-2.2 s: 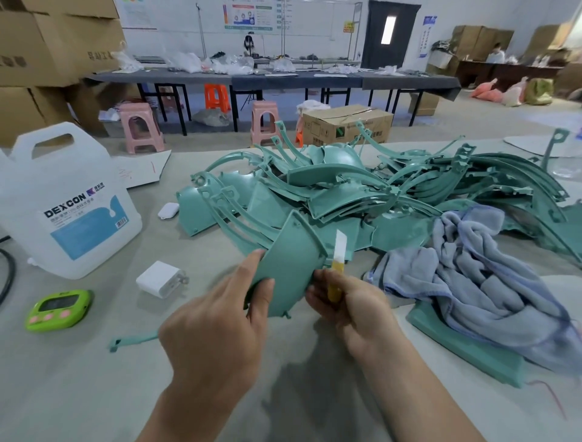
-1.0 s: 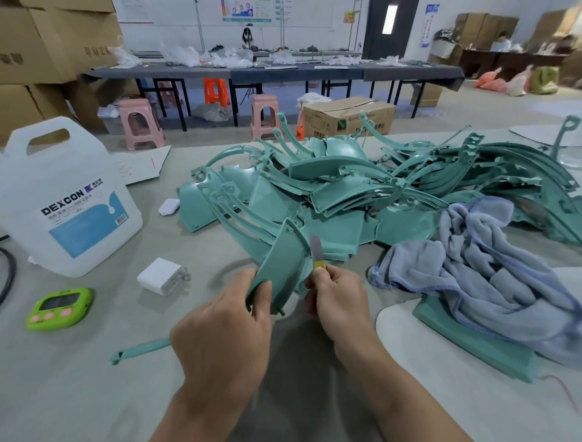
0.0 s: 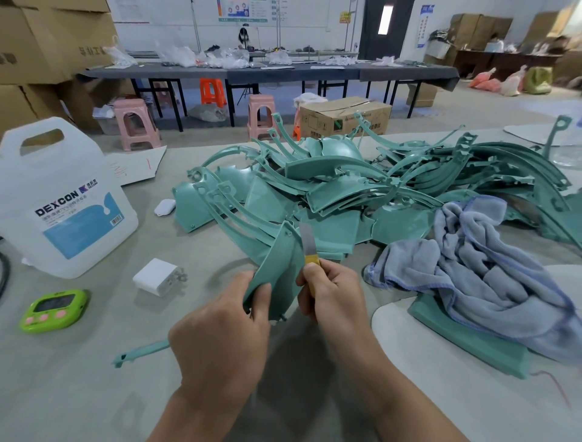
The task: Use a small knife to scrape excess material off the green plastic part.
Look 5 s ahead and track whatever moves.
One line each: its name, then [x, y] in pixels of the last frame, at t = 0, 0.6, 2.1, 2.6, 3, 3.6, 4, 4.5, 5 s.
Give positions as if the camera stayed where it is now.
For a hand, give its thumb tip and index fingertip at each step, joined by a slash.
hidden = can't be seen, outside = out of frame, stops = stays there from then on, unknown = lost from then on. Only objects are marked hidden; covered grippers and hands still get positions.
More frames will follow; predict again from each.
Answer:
green plastic part: [277, 267] [280, 270] [291, 289] [293, 315] [275, 332] [264, 321] [266, 321] [265, 321] [264, 314]
small yellow-handled knife: [311, 258] [318, 269] [364, 255] [324, 273] [307, 285] [288, 283] [304, 277] [297, 285] [300, 278]
left hand: [265, 287]/[255, 280] [268, 291]/[255, 283] [271, 304]/[294, 303] [252, 309]/[275, 286] [249, 295]/[211, 263] [231, 261]/[229, 242] [231, 262]/[223, 234] [232, 261]/[224, 235] [223, 262]/[222, 251]
right hand: [307, 267]/[297, 285] [316, 274]/[314, 300] [348, 270]/[341, 272] [323, 281]/[327, 302] [308, 297]/[309, 316] [289, 290]/[295, 308] [309, 281]/[322, 303] [301, 288]/[315, 310] [298, 283]/[319, 307]

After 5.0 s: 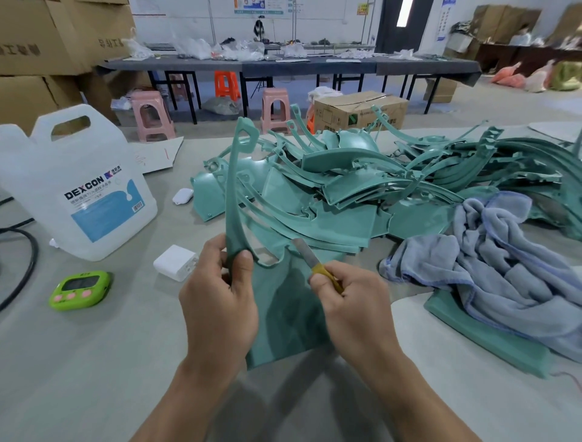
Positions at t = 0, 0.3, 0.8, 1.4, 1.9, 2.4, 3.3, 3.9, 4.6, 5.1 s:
green plastic part: [282, 301] [283, 302] [281, 301] [283, 299] [274, 301] [295, 244] [294, 242] [297, 242] [297, 244] [295, 256]
small yellow-handled knife: [317, 268] [316, 268] [313, 270] [323, 267] [296, 244] [227, 249] [252, 256] [259, 257] [268, 266] [382, 313]
left hand: [243, 249]/[242, 238] [243, 250]/[242, 248] [243, 251]/[240, 249] [242, 250]/[241, 248] [236, 250]/[246, 252] [241, 259]/[240, 268] [253, 262]/[247, 254] [250, 261]/[245, 254] [247, 260]/[245, 251] [262, 263]/[255, 248]
right hand: [316, 273]/[336, 297] [314, 275]/[332, 298] [310, 276]/[328, 301] [319, 276]/[332, 295] [295, 256]/[298, 273] [231, 258]/[231, 285] [254, 270]/[249, 292] [262, 271]/[261, 291] [270, 276]/[266, 296] [389, 283]/[419, 313]

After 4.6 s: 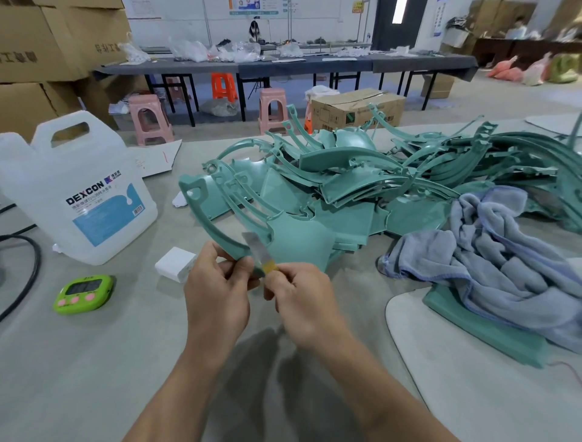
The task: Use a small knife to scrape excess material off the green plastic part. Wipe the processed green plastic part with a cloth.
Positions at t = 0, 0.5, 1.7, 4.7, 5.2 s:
green plastic part: [296, 242] [294, 254] [271, 259] hidden hidden
small yellow-handled knife: [267, 265] [380, 304] stops
blue-grey cloth: [493, 262] [493, 262] [337, 276] [254, 355] [278, 349]
left hand: [246, 260]/[244, 251] [261, 263]/[254, 248] [274, 268]/[281, 252] unknown
right hand: [269, 275]/[266, 295] [386, 279]/[417, 307] [301, 258]/[303, 214] [246, 244]/[245, 242] [262, 227]/[283, 224]

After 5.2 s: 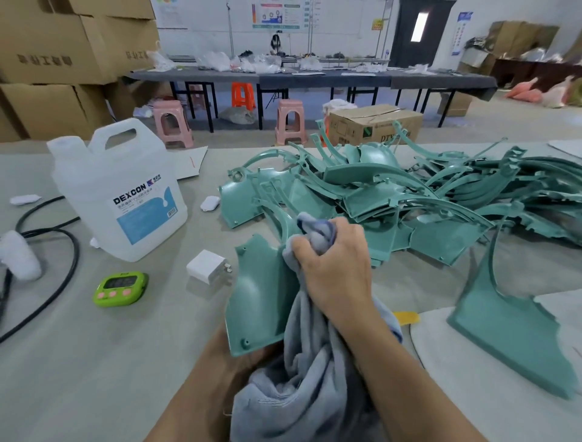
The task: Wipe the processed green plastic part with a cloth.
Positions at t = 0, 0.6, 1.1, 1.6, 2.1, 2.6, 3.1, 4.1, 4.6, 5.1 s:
green plastic part: hidden [265, 305] [266, 309] [268, 303] [273, 280] [269, 246] [311, 242] outside outside outside
blue-grey cloth: [314, 355] [322, 357] [330, 334] [324, 336] [305, 366] [307, 365] [359, 331] stops
right hand: [297, 237]/[316, 235] [309, 268]/[324, 269] [297, 207]/[302, 215] [308, 205]/[313, 214] [300, 308]/[297, 299] [321, 293]/[306, 271] [322, 237]/[329, 231] outside outside outside

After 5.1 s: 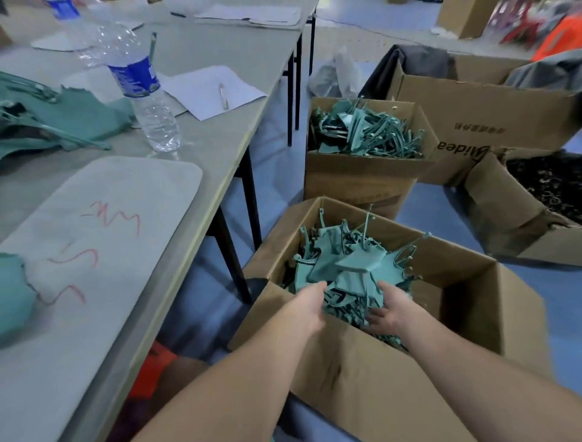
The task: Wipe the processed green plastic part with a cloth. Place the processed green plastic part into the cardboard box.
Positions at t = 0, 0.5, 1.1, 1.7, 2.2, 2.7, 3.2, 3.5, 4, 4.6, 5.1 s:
green plastic part: [13, 293] [13, 293] [13, 293] [13, 293] outside outside hidden hidden hidden hidden hidden
left hand: [330, 284]/[326, 291] [307, 278]/[313, 283] outside unknown
right hand: [372, 279]/[368, 293] [321, 286]/[316, 290] outside outside outside outside outside outside outside outside outside

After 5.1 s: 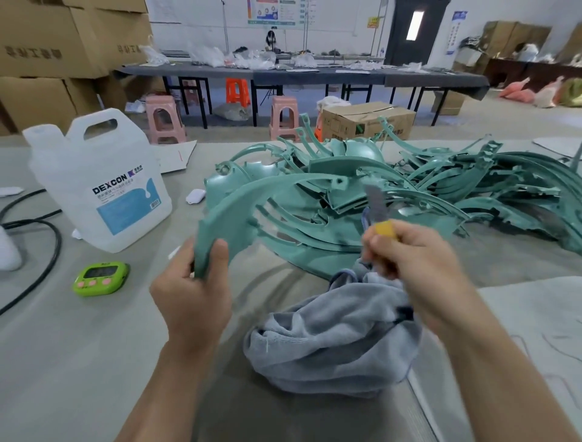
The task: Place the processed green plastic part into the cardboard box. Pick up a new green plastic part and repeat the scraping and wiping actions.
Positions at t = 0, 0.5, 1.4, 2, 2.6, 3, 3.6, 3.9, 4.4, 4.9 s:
small yellow-handled knife: [383, 226] [308, 252] [298, 225] [291, 232] [297, 225] [327, 244] [333, 234] [356, 241] [352, 235] [337, 231]
green plastic part: [229, 223] [263, 249] [253, 250] [238, 252] [222, 240] [239, 257] [233, 253] [225, 247] [218, 249] [259, 261]
left hand: [214, 241]/[218, 258] [258, 286]/[253, 242] [244, 280]/[243, 262] [221, 278]/[232, 246] [201, 272]/[210, 245] [212, 284]/[226, 247] [208, 281]/[217, 276] [203, 278]/[201, 288] [198, 278]/[201, 275] [245, 267]/[248, 255]
right hand: [368, 242]/[363, 250] [305, 260]/[304, 273] [298, 229]/[298, 242] [294, 237]/[301, 257] [298, 230]/[297, 249] [334, 248]/[340, 272] [333, 241]/[337, 268] [358, 244]/[353, 270] [349, 236]/[345, 262] [331, 236]/[321, 246]

